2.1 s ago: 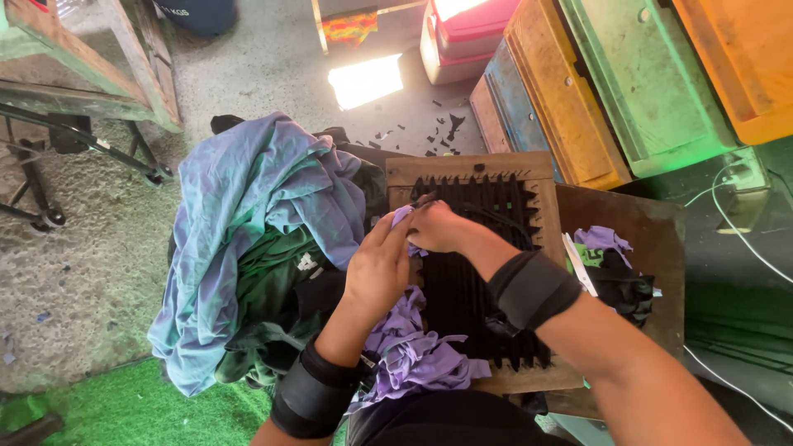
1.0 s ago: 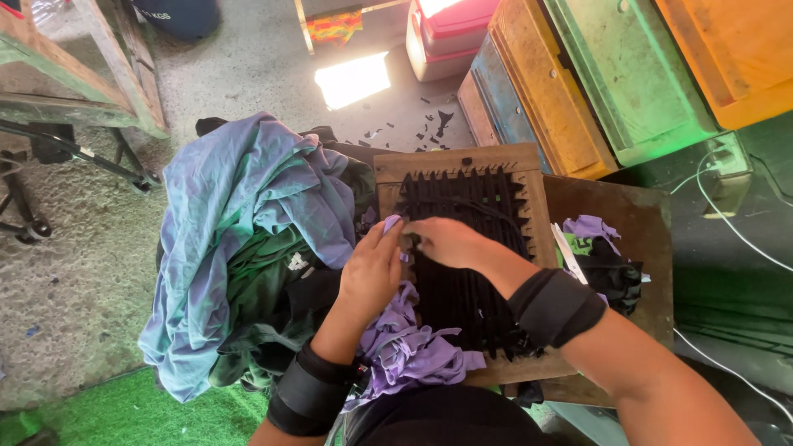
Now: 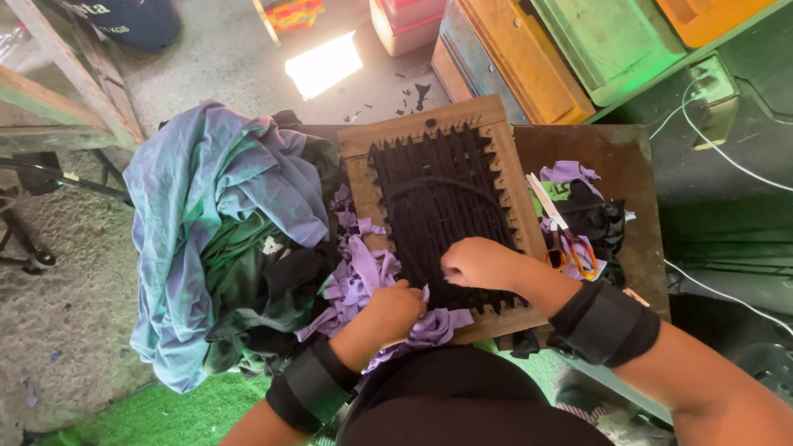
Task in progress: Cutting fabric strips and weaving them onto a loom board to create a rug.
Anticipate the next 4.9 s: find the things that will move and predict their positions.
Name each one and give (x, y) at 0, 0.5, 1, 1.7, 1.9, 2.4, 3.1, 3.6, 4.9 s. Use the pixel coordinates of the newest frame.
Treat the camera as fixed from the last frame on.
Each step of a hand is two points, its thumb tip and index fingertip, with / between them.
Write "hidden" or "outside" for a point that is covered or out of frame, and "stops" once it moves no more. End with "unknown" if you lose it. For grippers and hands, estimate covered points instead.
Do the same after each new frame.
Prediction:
bunch of purple fabric strips: (378, 304) (374, 318) (378, 315) (375, 306) (372, 309) (356, 308) (365, 308) (350, 301) (350, 301)
long black fabric strip: (440, 182) (440, 182) (440, 182) (440, 182) (440, 182) (440, 182) (440, 182) (440, 182) (445, 216)
left hand: (407, 325)/(417, 312) (395, 313)/(398, 313) (393, 319)/(405, 319) (422, 329)/(433, 320) (399, 329)/(411, 315) (350, 298)/(350, 293) (372, 245)/(366, 238) (372, 262)/(369, 233) (393, 266)/(400, 246)
right hand: (459, 277)/(461, 273) (427, 309)/(414, 295) (442, 317)/(438, 313) (463, 305)/(446, 303) (467, 305)/(450, 300) (471, 305)/(457, 296) (437, 281)/(433, 278) (394, 265)/(402, 260) (495, 219)/(494, 212)

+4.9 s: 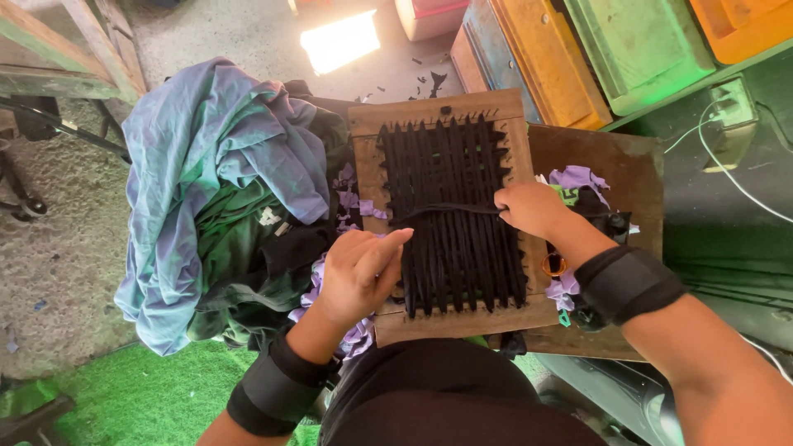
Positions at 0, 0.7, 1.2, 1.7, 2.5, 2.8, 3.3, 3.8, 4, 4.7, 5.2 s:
long black fabric strip: (452, 207) (450, 180) (446, 175) (456, 249) (458, 276) (451, 294) (429, 284) (421, 300) (425, 288) (424, 315) (420, 308)
left hand: (395, 249)/(405, 228) (422, 296)/(433, 280) (420, 304)/(425, 296) (386, 307)/(389, 291) (382, 154)/(378, 150) (396, 157)/(376, 148) (405, 204)/(387, 192) (400, 248)/(404, 242) (393, 260)/(399, 256) (399, 276)/(401, 276) (403, 279)/(403, 281)
right hand: (504, 215)/(504, 208) (511, 151)/(513, 144) (498, 128)/(500, 120) (510, 233)/(502, 236) (511, 273)/(517, 262) (504, 311)/(494, 298) (459, 311)/(448, 289) (454, 302)/(439, 306) (456, 280)/(451, 288) (427, 302)/(428, 295) (413, 295)/(423, 293)

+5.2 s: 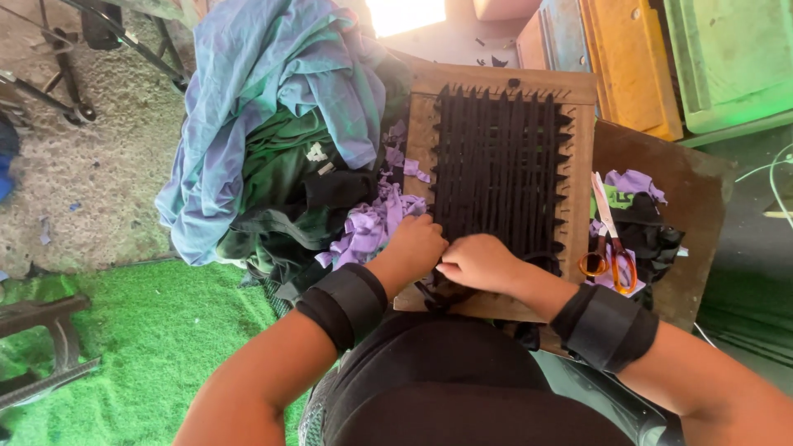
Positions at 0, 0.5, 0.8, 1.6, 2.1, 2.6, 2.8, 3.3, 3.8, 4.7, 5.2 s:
long black fabric strip: (442, 287) (443, 284) (443, 271) (438, 227) (434, 183) (441, 169) (441, 166) (448, 159) (448, 161) (449, 170) (449, 171)
left hand: (435, 253)/(434, 255) (431, 259)/(430, 260) (431, 259)/(429, 262) (432, 266)/(429, 266) (430, 266)/(428, 268) (436, 269)/(430, 264) (437, 266)/(431, 262) (435, 266)/(430, 264) (435, 265)/(431, 264) (429, 266)/(428, 267) (427, 269)/(427, 268)
right hand: (443, 270)/(453, 271) (446, 274)/(451, 272) (449, 257)/(454, 255) (445, 179)/(451, 176) (451, 128)/(444, 124) (453, 78)/(454, 77) (453, 77)/(452, 72) (462, 70)/(462, 70) (465, 73)/(457, 74) (460, 96)/(461, 92) (463, 111)/(458, 92)

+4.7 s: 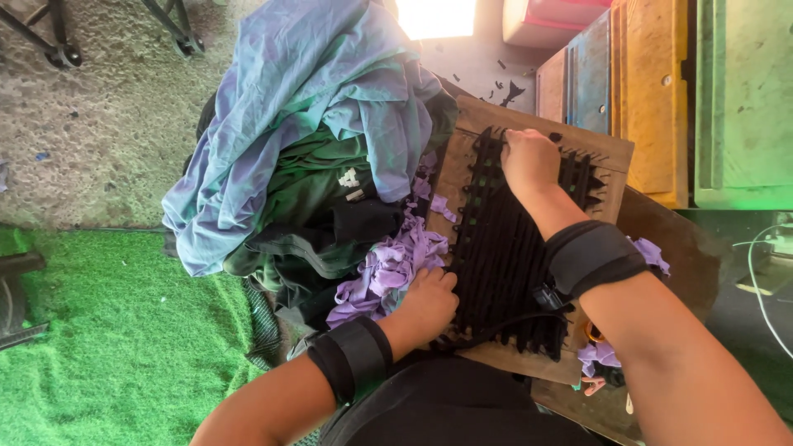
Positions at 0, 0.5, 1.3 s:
long black fabric strip: (483, 217) (482, 217) (489, 265)
left hand: (445, 309)/(444, 310) (442, 312)/(443, 310) (455, 325)/(450, 311)
right hand: (509, 144)/(510, 139) (507, 158)/(505, 138) (491, 287)/(481, 285)

